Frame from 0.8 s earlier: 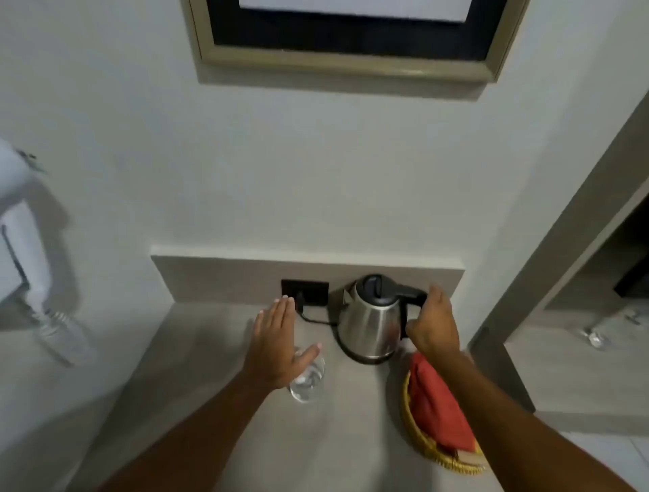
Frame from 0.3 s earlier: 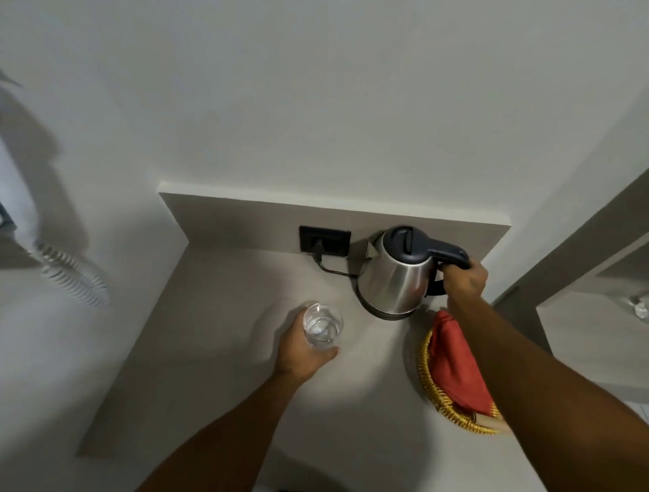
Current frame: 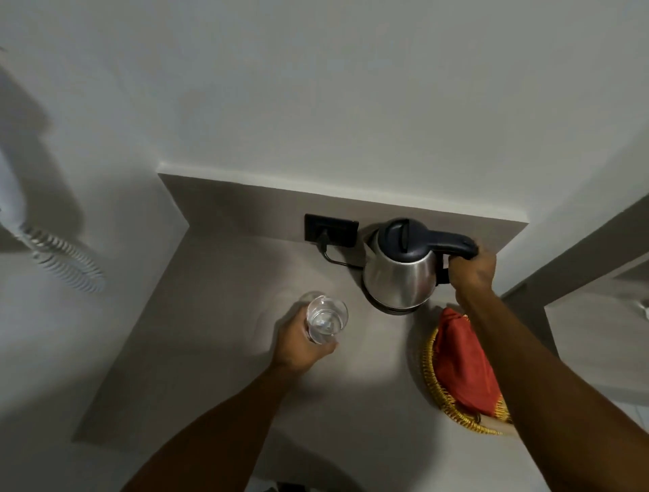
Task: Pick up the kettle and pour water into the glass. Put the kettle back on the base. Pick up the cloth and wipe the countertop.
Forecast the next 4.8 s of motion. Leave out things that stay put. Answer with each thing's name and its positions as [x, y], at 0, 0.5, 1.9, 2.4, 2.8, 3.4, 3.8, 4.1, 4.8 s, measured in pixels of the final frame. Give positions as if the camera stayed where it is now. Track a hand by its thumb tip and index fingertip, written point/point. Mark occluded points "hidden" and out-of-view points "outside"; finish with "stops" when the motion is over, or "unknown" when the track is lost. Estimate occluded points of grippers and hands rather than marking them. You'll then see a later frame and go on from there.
steel electric kettle: [403, 265] [375, 273] [371, 251] [374, 255] [377, 279] [398, 267] [405, 268] stops
red cloth: [465, 363] [465, 363] [465, 363] [465, 363] [465, 363] [465, 363] [465, 363] [465, 363] [459, 332]
left hand: [338, 347]/[321, 302] [338, 349]/[321, 309] [336, 352]/[319, 311] [336, 352]/[318, 309] [336, 350]/[321, 309] [338, 352]/[324, 307] [336, 352]/[327, 311] [334, 353]/[326, 311] [327, 347]/[305, 299]
right hand: [454, 261]/[455, 244] [386, 250]/[387, 242] [370, 217]/[365, 222] [370, 222]/[370, 222] [393, 245]/[390, 240] [447, 260]/[448, 246] [459, 264]/[462, 248] [458, 276]/[474, 260] [454, 341]/[468, 327]

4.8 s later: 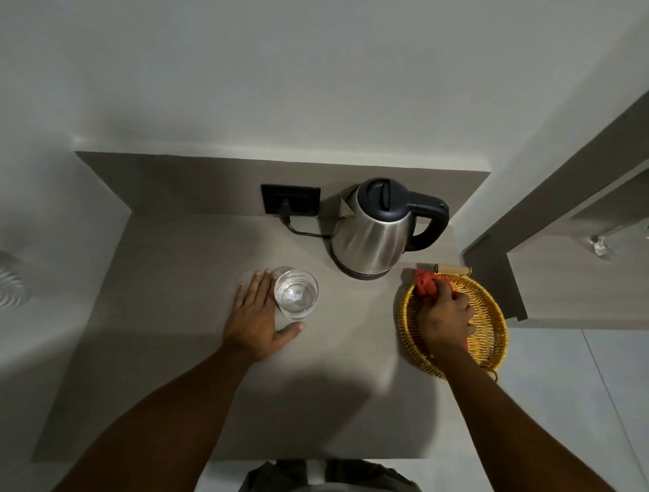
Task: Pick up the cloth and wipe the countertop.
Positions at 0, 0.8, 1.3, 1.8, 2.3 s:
clear drinking glass: [296, 294] [268, 285] [238, 279] [259, 284] [287, 302]
red cloth: [430, 289] [292, 346] [324, 347] [323, 287] [346, 305]
left hand: [301, 321]/[272, 276] [287, 306]/[266, 268] [259, 300]/[238, 262] [282, 307]/[262, 263] [302, 326]/[281, 283]
right hand: [426, 298]/[438, 283] [274, 369]/[266, 346] [307, 372]/[300, 344] [307, 294]/[307, 274] [325, 318]/[331, 289]

